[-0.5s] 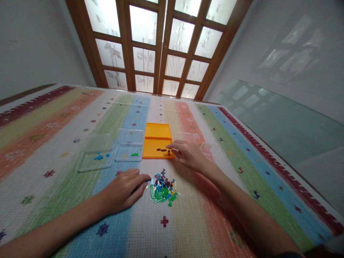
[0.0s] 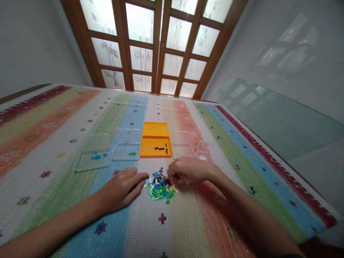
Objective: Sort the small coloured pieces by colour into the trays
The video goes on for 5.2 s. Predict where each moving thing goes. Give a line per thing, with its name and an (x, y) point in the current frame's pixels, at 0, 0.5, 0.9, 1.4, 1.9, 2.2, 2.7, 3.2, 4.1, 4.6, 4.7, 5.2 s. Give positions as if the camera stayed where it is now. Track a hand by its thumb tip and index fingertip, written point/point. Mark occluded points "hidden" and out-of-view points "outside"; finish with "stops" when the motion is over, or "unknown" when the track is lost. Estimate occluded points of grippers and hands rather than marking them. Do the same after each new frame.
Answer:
small cream piece: hidden (172, 180) (186, 150) (185, 152) stops
small cream piece: hidden hidden hidden hidden hidden (170, 182) (180, 166) (188, 150) (187, 154) stops
left hand: (143, 182)/(150, 179) (143, 183)/(149, 178) (143, 182)/(149, 178) (144, 182)/(149, 179) (142, 181)/(149, 177) (142, 180)/(149, 178) (142, 181)/(150, 177) (142, 191)/(144, 189) (143, 186)/(146, 187) (143, 186)/(148, 185) stops
right hand: (179, 182)/(175, 188) (178, 179)/(176, 184) (188, 153)/(188, 156) (180, 187)/(178, 184) (180, 189)/(176, 191) (179, 184)/(176, 187) (184, 168)/(183, 170) (192, 150)/(189, 151) (178, 188)/(177, 191) (173, 182)/(171, 183) stops

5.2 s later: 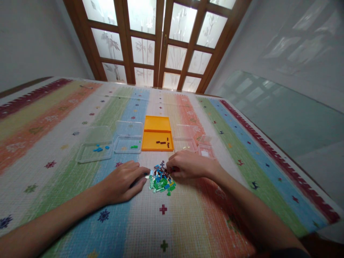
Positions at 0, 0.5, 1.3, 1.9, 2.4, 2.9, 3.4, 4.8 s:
small white piece: (169, 173) (190, 153) (199, 148) (204, 153) (204, 153) (204, 153) hidden hidden
small yellow piece: hidden hidden (170, 183) hidden hidden (169, 183) (189, 162) (203, 153)
right hand: (174, 174)/(173, 177) (193, 155)/(194, 159) (200, 151)/(200, 156) (175, 184)/(173, 185) (173, 186)/(173, 185) (171, 185)/(173, 185) (194, 164)/(191, 166) (171, 179)/(171, 181)

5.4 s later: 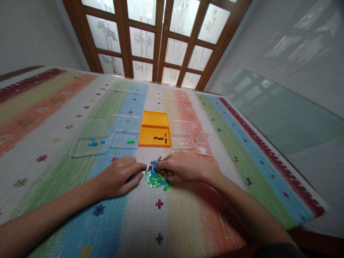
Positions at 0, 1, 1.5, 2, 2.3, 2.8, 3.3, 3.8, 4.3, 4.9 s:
small pale piece: hidden (161, 173) (176, 158) (210, 142) (205, 144) (204, 150) stops
small blue piece: hidden hidden hidden hidden hidden hidden (144, 168) (144, 168) (143, 168) (103, 140)
left hand: (142, 173)/(148, 171) (142, 173)/(147, 171) (142, 174)/(147, 171) (142, 174)/(147, 171) (142, 173)/(147, 171) (142, 174)/(147, 171) (140, 172)/(145, 167) (140, 171)/(142, 170) (140, 170)/(141, 171) (101, 142)/(100, 141)
right hand: (167, 175)/(161, 176) (165, 175)/(167, 177) (180, 160)/(181, 162) (214, 143)/(214, 147) (209, 143)/(207, 147) (202, 139)/(200, 145) (182, 155)/(178, 157) (182, 159)/(179, 160) (178, 163)/(177, 167) (176, 166)/(175, 171)

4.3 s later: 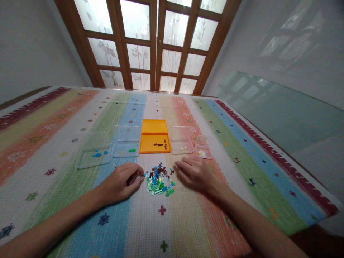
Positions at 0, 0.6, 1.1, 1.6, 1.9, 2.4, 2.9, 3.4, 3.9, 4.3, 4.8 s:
small blue piece: (145, 176) (106, 151) (103, 156) stops
small blue piece: hidden hidden hidden hidden (148, 178) (146, 179) (108, 154) (106, 154) (106, 157) stops
left hand: (142, 178)/(143, 178) (104, 153)/(104, 152) (104, 153)/(104, 151) (141, 179)/(150, 172) (144, 179)/(151, 176) (144, 181)/(146, 182) (105, 154)/(107, 153) (104, 158)/(105, 158) (126, 169)/(133, 168) (145, 187)/(156, 179) (145, 187)/(154, 185)
right hand: (178, 167)/(178, 172) (176, 171)/(176, 176) (176, 172)/(176, 176) (175, 174)/(175, 178) (174, 174)/(176, 180) (172, 177)/(172, 181) stops

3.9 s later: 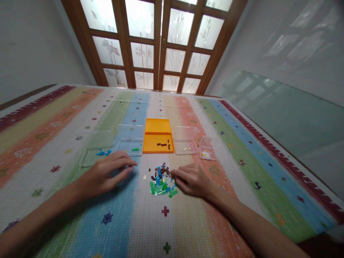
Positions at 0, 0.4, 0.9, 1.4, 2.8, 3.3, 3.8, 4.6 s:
left hand: (130, 169)/(137, 168) (148, 187)/(159, 179) (149, 187)/(158, 185) (149, 189)/(160, 183) (150, 183)/(158, 183) (149, 184)/(153, 186) (146, 181)/(153, 181) (147, 184)/(152, 183)

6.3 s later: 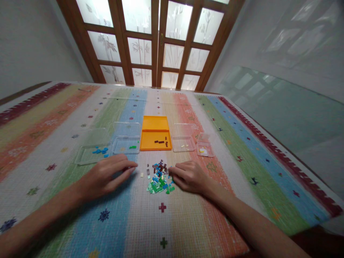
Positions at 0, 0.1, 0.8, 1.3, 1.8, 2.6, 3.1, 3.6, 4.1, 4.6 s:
left hand: (130, 170)/(137, 169) (141, 176)/(146, 176) (157, 180)/(160, 182) (156, 181)/(158, 181) (152, 179)/(159, 184) (154, 181)/(155, 182) (154, 182)/(155, 184) (156, 184)/(156, 189) (156, 184)/(160, 184) (156, 183)/(161, 184)

